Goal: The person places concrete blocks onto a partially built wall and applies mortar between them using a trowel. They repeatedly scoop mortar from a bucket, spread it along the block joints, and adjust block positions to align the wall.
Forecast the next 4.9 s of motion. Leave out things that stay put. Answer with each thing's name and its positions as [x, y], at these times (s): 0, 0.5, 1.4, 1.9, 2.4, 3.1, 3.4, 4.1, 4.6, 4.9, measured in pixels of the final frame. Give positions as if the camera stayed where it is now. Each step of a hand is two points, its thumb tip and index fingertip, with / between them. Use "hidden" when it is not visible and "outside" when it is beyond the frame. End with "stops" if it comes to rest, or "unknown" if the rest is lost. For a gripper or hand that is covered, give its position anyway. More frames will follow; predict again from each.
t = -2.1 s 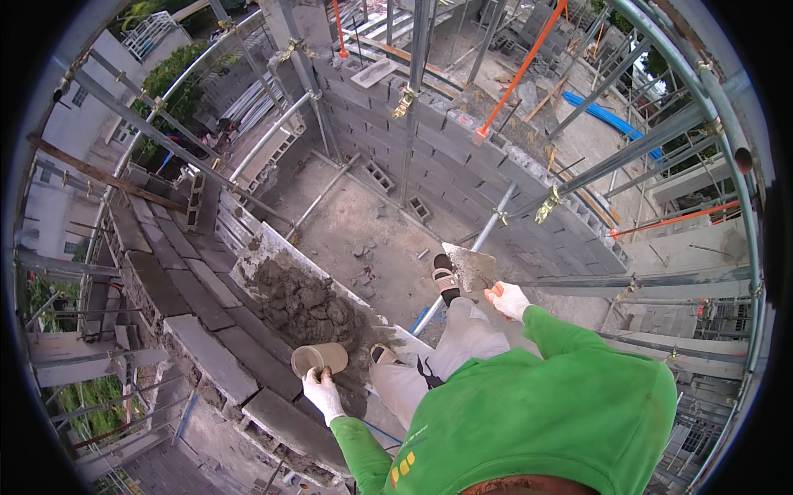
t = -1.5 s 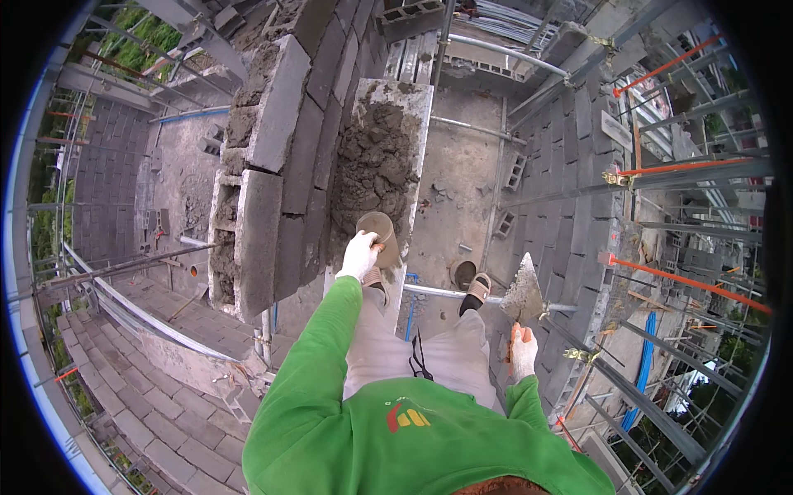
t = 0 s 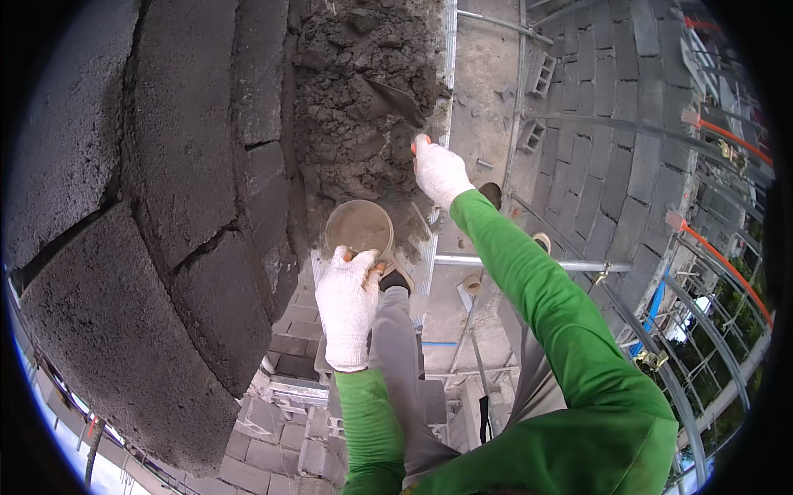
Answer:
steel trowel with orange handle: [403, 108] [461, 108] [356, 101] [408, 154] [371, 107] [467, 154] [486, 172] [408, 98] [386, 82] [396, 22]
translucent plastic cup: [361, 233] [372, 236] [356, 228] [341, 232] [327, 238] [354, 151] [348, 131] [345, 216] [344, 197] [345, 193]
left hand: [379, 269]/[372, 255] [391, 270]/[386, 257] [372, 263]/[363, 248] [361, 266]/[353, 252] [346, 269]/[336, 255] [360, 126]/[355, 108] [348, 105]/[339, 89] [358, 243]/[351, 227] [361, 232]/[354, 213] [364, 227]/[357, 211]
right hand: [411, 156]/[411, 147] [453, 141]/[464, 146] [372, 157]/[373, 140] [412, 179]/[422, 187] [370, 147]/[377, 141] [461, 217]/[471, 200] [482, 235]/[492, 222] [412, 125]/[424, 126] [404, 123]/[405, 115] [416, 74]/[419, 65]

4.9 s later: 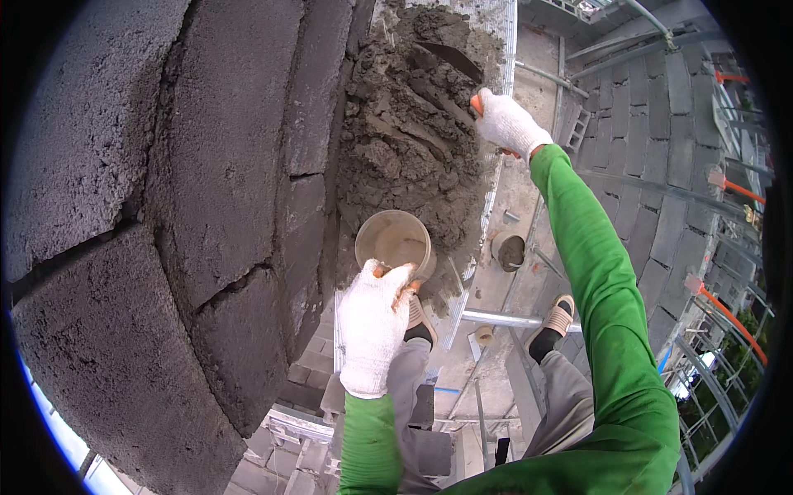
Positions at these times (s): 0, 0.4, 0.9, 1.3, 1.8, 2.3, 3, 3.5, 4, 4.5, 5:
steel trowel with orange handle: [461, 67] [482, 100] [458, 89] [505, 120] [494, 83] [460, 45] [427, 88] [424, 64] [451, 105] [428, 114] [474, 121]
translucent plastic cup: [395, 247] [380, 246] [385, 246] [418, 173] [418, 160] [373, 241] [407, 224] [379, 222] [375, 231] [381, 240] [363, 257]
left hand: [411, 287]/[406, 268] [398, 284]/[393, 264] [399, 287]/[401, 263] [422, 154]/[419, 131] [419, 158]/[414, 135] [390, 285]/[389, 264] [426, 264]/[420, 244] [397, 270]/[394, 247] [394, 277]/[391, 253] [401, 280]/[394, 259] [381, 291]/[372, 271]
right hand: [475, 126]/[478, 116] [497, 155]/[503, 152] [471, 124]/[475, 115] [505, 174]/[512, 165] [499, 129]/[507, 131] [485, 82]/[479, 72] [451, 124]/[457, 112] [443, 95]/[449, 89] [466, 132]/[475, 133] [452, 156]/[454, 136] [487, 183]/[488, 171]

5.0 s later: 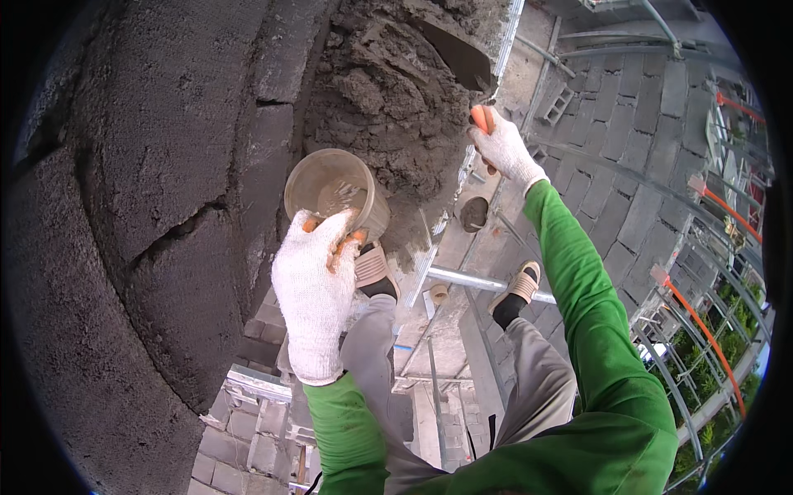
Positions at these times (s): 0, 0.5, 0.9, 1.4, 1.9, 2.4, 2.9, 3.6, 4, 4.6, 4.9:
steel trowel with orange handle: [468, 69] [445, 82] [447, 18] [415, 171] [423, 64] [396, 157] [396, 174] [435, 210] [440, 113] [398, 102] [411, 138]
translucent plastic cup: [336, 198] [344, 198] [344, 203] [303, 214] [332, 212] [307, 267] [335, 248] [354, 218] [343, 203] [334, 232] [351, 297]
left hand: [355, 240]/[346, 214] [366, 244]/[359, 217] [363, 246]/[355, 221] [330, 253]/[317, 233] [351, 252]/[340, 230] [324, 286]/[315, 273] [345, 258]/[338, 241] [362, 199]/[361, 178] [346, 165]/[353, 139] [351, 252]/[344, 228] [373, 320]/[366, 303]
right hand: [474, 134]/[475, 123] [444, 98]/[450, 104] [459, 76]/[465, 68] [414, 191]/[422, 197] [419, 120]/[428, 108] [410, 203]/[415, 190] [407, 218]/[412, 211] [452, 268]/[458, 254] [460, 186]/[468, 167] [416, 145]/[420, 134] [430, 184]/[436, 174]

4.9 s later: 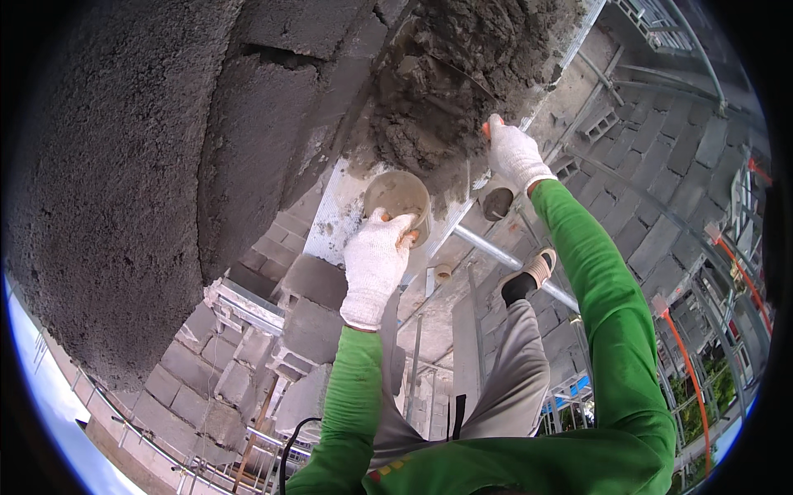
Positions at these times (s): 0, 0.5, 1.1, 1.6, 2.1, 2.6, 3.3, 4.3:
steel trowel with orange handle: [481, 90] [494, 154] [451, 97] [416, 207] [381, 127] [442, 175] [453, 120] [463, 110]
translucent plastic cup: [398, 207] [388, 207] [383, 197] [342, 211] [338, 198] [320, 200] [347, 204] [370, 200]
left hand: [412, 234]/[410, 216] [406, 238]/[402, 222] [398, 227]/[393, 210] [352, 239]/[347, 223] [340, 231]/[340, 211] [323, 239]/[326, 218] [355, 245]/[351, 221] [376, 241]/[375, 218]
right hand: [488, 134]/[494, 128] [493, 202]/[501, 201] [459, 138]/[468, 130] [415, 239]/[421, 244] [387, 146]/[388, 153] [447, 230]/[451, 235] [449, 151]/[457, 143] [456, 127]/[459, 132]

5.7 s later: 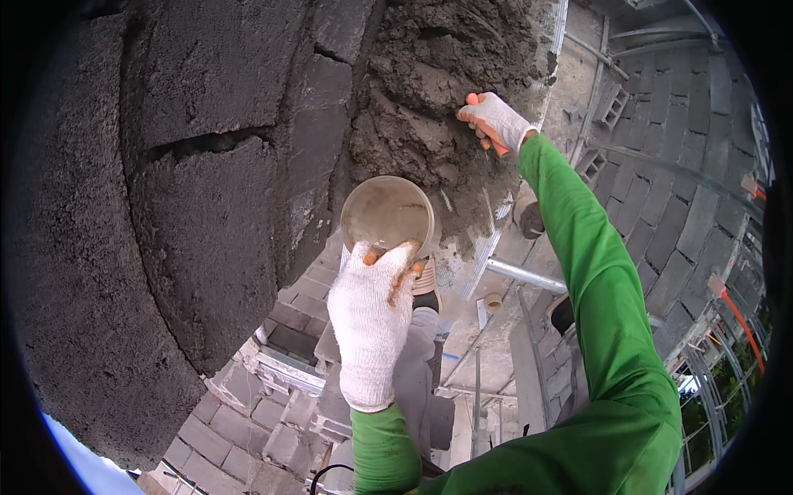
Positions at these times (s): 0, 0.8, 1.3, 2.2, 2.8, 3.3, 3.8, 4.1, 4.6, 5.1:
steel trowel with orange handle: [454, 97] [458, 142] [479, 166] [463, 95] [523, 196] [455, 102] [437, 157] [437, 96] [510, 63] [508, 158]
translucent plastic cup: [388, 222] [384, 238] [403, 234] [413, 220] [385, 231] [372, 235] [371, 232] [372, 237] [379, 224] [390, 209]
left hand: [414, 274]/[409, 248] [399, 283]/[392, 258] [411, 278]/[404, 253] [425, 276]/[420, 248] [399, 278]/[393, 252] [383, 281]/[376, 259] [383, 284]/[374, 261] [375, 288]/[369, 265] [386, 279]/[383, 251] [402, 263]/[396, 236]
right hand: [465, 122]/[481, 131] [475, 192]/[480, 181] [499, 220]/[504, 207] [485, 146]/[486, 135] [506, 226]/[510, 230] [466, 164]/[476, 146] [433, 195]/[441, 203] [437, 163]/[450, 150] [502, 114]/[503, 109] [480, 178]/[482, 181]

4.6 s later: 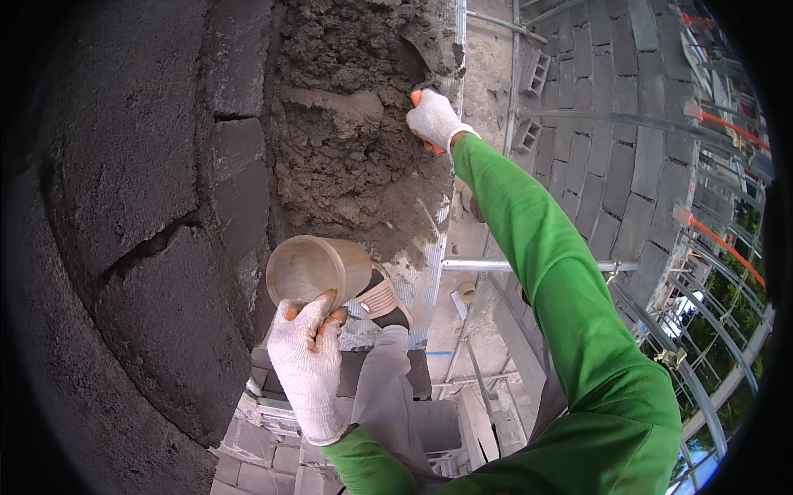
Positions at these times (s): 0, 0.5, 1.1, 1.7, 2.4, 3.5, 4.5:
steel trowel with orange handle: [415, 67] [432, 164] [407, 90] [501, 219] [442, 100] [381, 38] [402, 14]
translucent plastic cup: [317, 272] [323, 257] [328, 246] [322, 162] [362, 272] [353, 262] [381, 279]
left hand: [339, 320]/[328, 296] [348, 303]/[335, 281] [348, 278]/[338, 255] [332, 125]/[326, 104] [391, 300]/[382, 284] [381, 294]/[372, 279] [405, 318]/[399, 303]
right hand: [418, 121]/[418, 115] [409, 191]/[412, 193] [438, 153]/[444, 136] [512, 302]/[520, 286] [460, 153]/[468, 145] [406, 81]/[413, 72] [416, 57]/[416, 50]

